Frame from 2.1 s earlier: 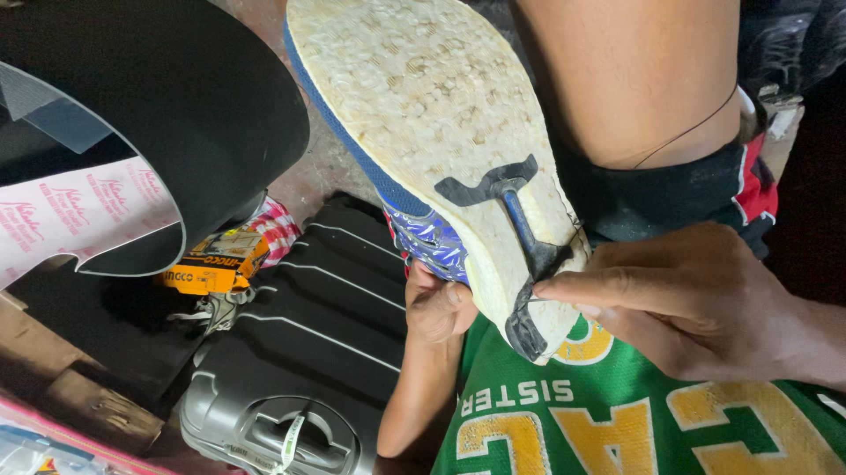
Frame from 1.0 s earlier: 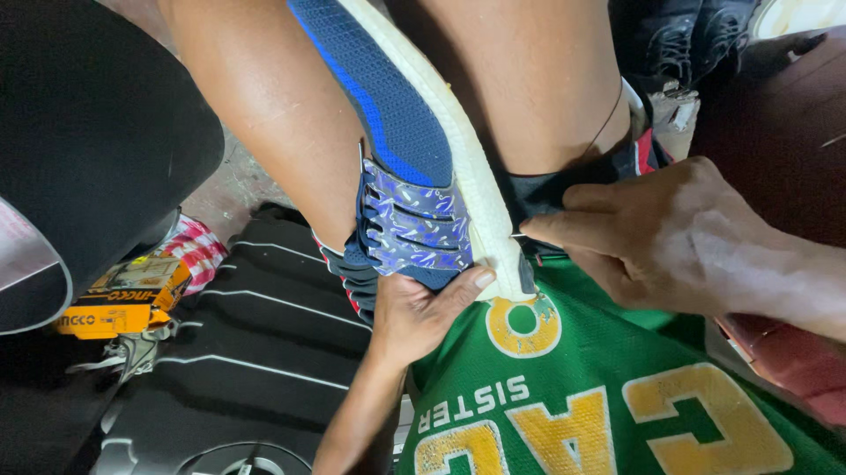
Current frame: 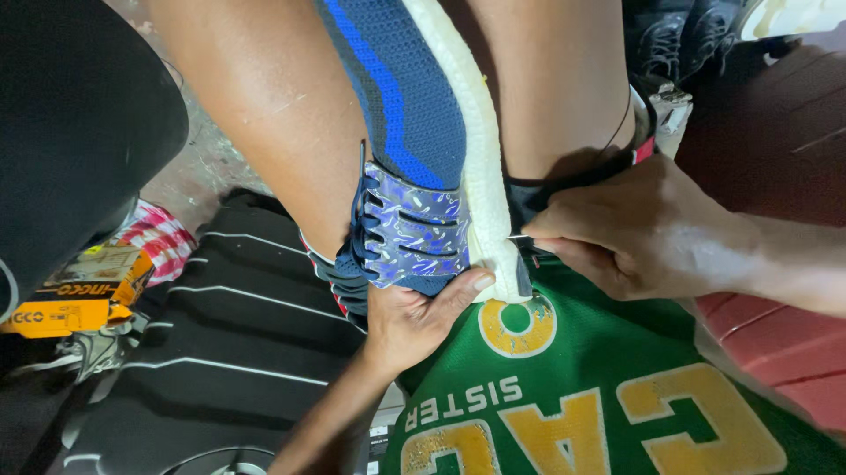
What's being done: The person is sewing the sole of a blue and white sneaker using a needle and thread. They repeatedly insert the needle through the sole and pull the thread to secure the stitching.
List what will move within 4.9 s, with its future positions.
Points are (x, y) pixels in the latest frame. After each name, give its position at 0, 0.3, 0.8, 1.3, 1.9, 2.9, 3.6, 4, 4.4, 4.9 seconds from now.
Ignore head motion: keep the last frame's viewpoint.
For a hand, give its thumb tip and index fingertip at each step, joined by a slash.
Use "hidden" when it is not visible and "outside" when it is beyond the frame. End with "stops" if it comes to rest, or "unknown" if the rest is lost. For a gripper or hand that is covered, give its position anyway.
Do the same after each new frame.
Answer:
blue and white sneaker: (430, 156) (435, 155) (429, 149) (539, 128) (524, 136) (437, 158) (433, 150) (441, 148) stops
wooden-handled sewing awl: (521, 237) (514, 241) (529, 226) hidden hidden hidden hidden hidden hidden (616, 198)
black thread: (619, 127) (619, 127) (619, 127) hidden hidden (648, 102) (620, 122) (622, 122) (627, 125) (627, 105)
left hand: (483, 277)/(477, 262) (485, 281)/(480, 257) (489, 288)/(467, 264) (304, 379)/(337, 366) (302, 316)/(288, 309) (410, 264)/(427, 276) (451, 243)/(460, 240) (456, 248)/(463, 249) (454, 255)/(461, 262) (455, 261)/(458, 273)
right hand: (555, 239)/(545, 240) (524, 246)/(531, 242) (544, 239)/(543, 223) (694, 150)/(663, 160) (659, 149)/(635, 154) (570, 212)/(553, 207) (580, 234)/(542, 215) (571, 223)/(568, 215) (558, 254)/(572, 216) (581, 246)/(666, 195)

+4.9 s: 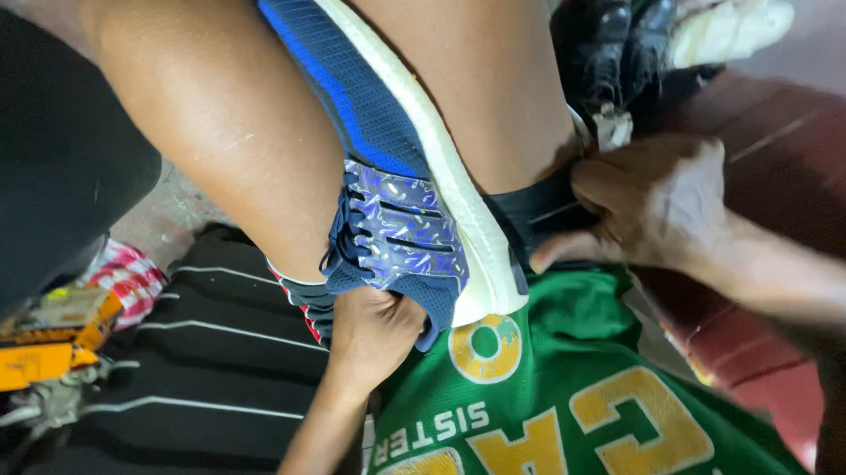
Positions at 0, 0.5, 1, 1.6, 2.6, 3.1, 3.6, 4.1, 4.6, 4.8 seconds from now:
blue and white sneaker: (399, 174) (393, 175) (375, 184) (389, 172) (413, 175) stops
wooden-handled sewing awl: (562, 210) (580, 191) hidden hidden hidden hidden hidden hidden (625, 211) (572, 244)
black thread: (566, 126) (567, 110) (566, 157) (566, 221) (473, 226) (473, 235) (549, 289) (542, 283) (594, 147) (568, 145)
left hand: (419, 278)/(423, 290) (422, 273)/(424, 272) (364, 316)/(356, 311) (552, 230)/(541, 217) (470, 239)/(454, 161) (494, 254)/(455, 163) (548, 293)/(487, 165) (557, 284)/(481, 145) (371, 329)/(387, 321) (370, 296)/(376, 276)
right hand: (534, 257)/(606, 206) (547, 219)/(614, 185) (609, 200)/(675, 175) (589, 226)/(643, 182) (572, 219)/(549, 207) (568, 224)/(573, 237) (530, 213)/(526, 213) (626, 217)/(612, 184) (624, 238)/(581, 174) (542, 289)/(524, 210)

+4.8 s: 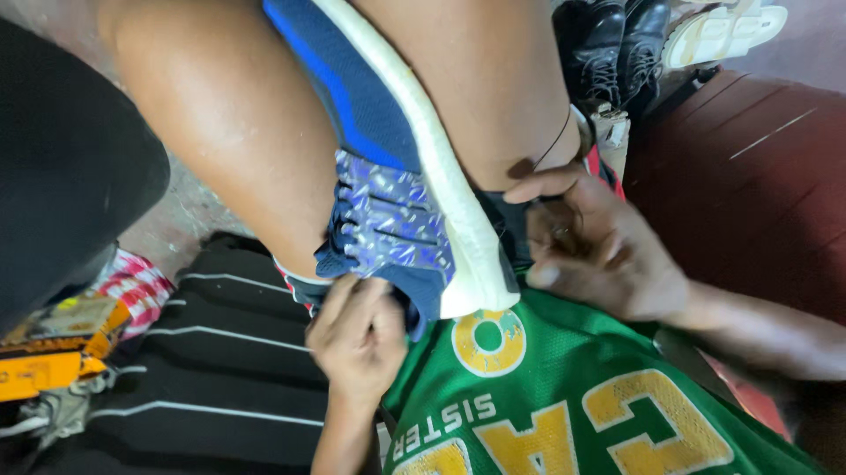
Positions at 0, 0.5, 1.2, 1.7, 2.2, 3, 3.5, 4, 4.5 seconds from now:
wooden-handled sewing awl: (560, 232) (528, 232) (527, 232) (568, 235) (541, 228) (534, 195) (571, 129) (646, 143) (596, 250)
black thread: (555, 140) (557, 140) (567, 145) (560, 144) (572, 149) (568, 148) (584, 121) (511, 173) (545, 128)
left hand: (372, 289)/(377, 268) (318, 324)/(337, 335) (290, 301)/(280, 314) (417, 283)/(420, 277) (406, 280)/(387, 303) (415, 298)/(387, 327) (410, 296)/(401, 314) (275, 352)/(260, 324) (543, 296)/(572, 241)
right hand: (533, 277)/(515, 202) (484, 276)/(480, 197) (482, 273)/(477, 192) (559, 297)/(543, 169) (540, 248)/(547, 238) (513, 212)/(532, 233) (574, 154)/(577, 196) (670, 122)/(609, 162) (626, 257)/(534, 283)

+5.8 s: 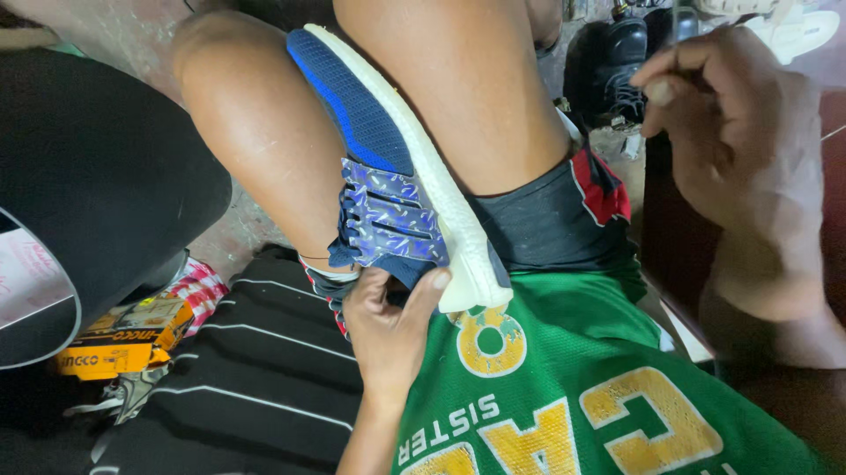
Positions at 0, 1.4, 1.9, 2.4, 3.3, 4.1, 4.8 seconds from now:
blue and white sneaker: (394, 182) (373, 203) (367, 186) (388, 187) (407, 192) (397, 184) (399, 182)
wooden-handled sewing awl: (674, 46) (440, 300) (463, 269) (477, 228) (498, 241) (479, 240) hidden
left hand: (439, 271)/(428, 260) (376, 313)/(390, 262) (394, 295)/(396, 264) (441, 277)/(433, 271) (424, 295)/(437, 278) (440, 283)/(450, 272) (443, 288)/(450, 275)
right hand: (674, 71)/(663, 77) (505, 313)/(454, 287) (522, 287)/(480, 256) (530, 232)/(488, 214) (534, 242)/(515, 234) (507, 230)/(503, 239) (485, 242)/(476, 236)

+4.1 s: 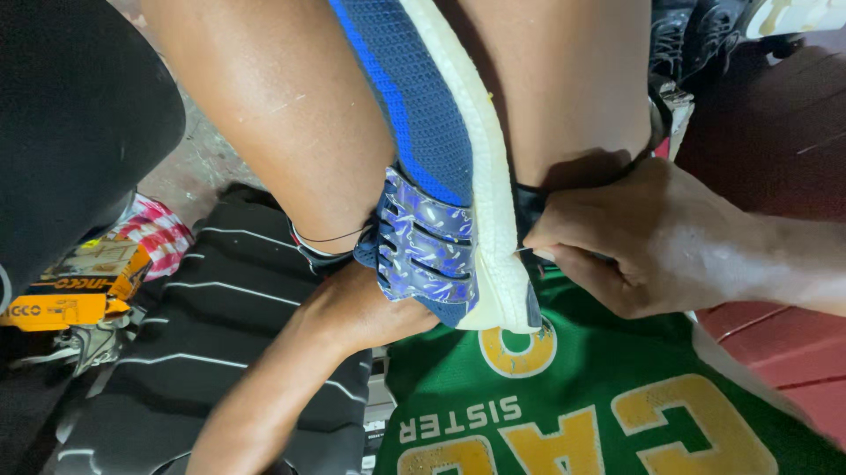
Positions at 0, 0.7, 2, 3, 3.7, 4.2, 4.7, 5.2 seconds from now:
blue and white sneaker: (443, 178) (456, 180) (446, 184) (433, 171) (425, 172) (416, 166) (436, 182) (485, 201)
wooden-handled sewing awl: (525, 249) hidden (537, 251) (547, 248) (525, 244) (511, 238) (544, 249) hidden
black thread: (330, 237) (330, 237) (330, 237) (330, 237) (330, 237) (330, 237) (283, 273) outside
left hand: (464, 287)/(479, 277) (469, 294)/(479, 281) (460, 277)/(460, 254) (460, 271)/(458, 250) (455, 281)/(448, 257) (447, 270)/(440, 247) (449, 283)/(452, 268) outside
right hand: (560, 242)/(556, 252) (538, 258)/(531, 252) (560, 254)/(554, 248) (591, 256)/(572, 234) (560, 246)/(542, 230) (552, 245)/(538, 230) (569, 254)/(548, 234) (571, 236)/(554, 243)

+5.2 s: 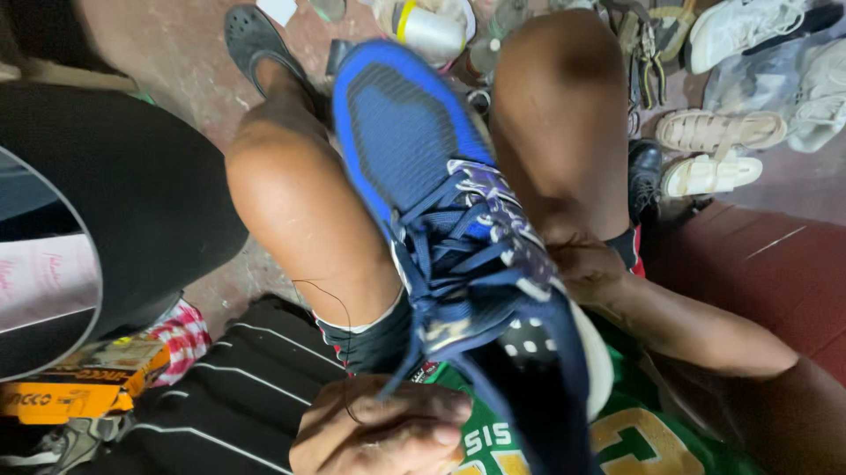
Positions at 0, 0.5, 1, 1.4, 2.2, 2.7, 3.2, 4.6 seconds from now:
blue and white sneaker: (469, 244) (464, 257) (449, 222) (447, 223) (448, 225) (446, 225) (453, 228) (435, 224)
black thread: (346, 323) (350, 323) (357, 266) (362, 231) (362, 231) (362, 231) (360, 239) (356, 232)
left hand: (462, 425)/(443, 414) (406, 413)/(392, 400) (435, 322)/(427, 313) (458, 286)/(459, 275) (461, 292)/(460, 281) (454, 290)/(454, 278) (462, 296)/(462, 286) (441, 302)/(441, 288)
right hand: (530, 268)/(519, 273) (499, 268)/(492, 274) (523, 259)/(518, 260) (517, 273)/(508, 251) (510, 290)/(547, 264) (530, 274)/(521, 252) (535, 274)/(536, 295) (554, 240)/(558, 229)

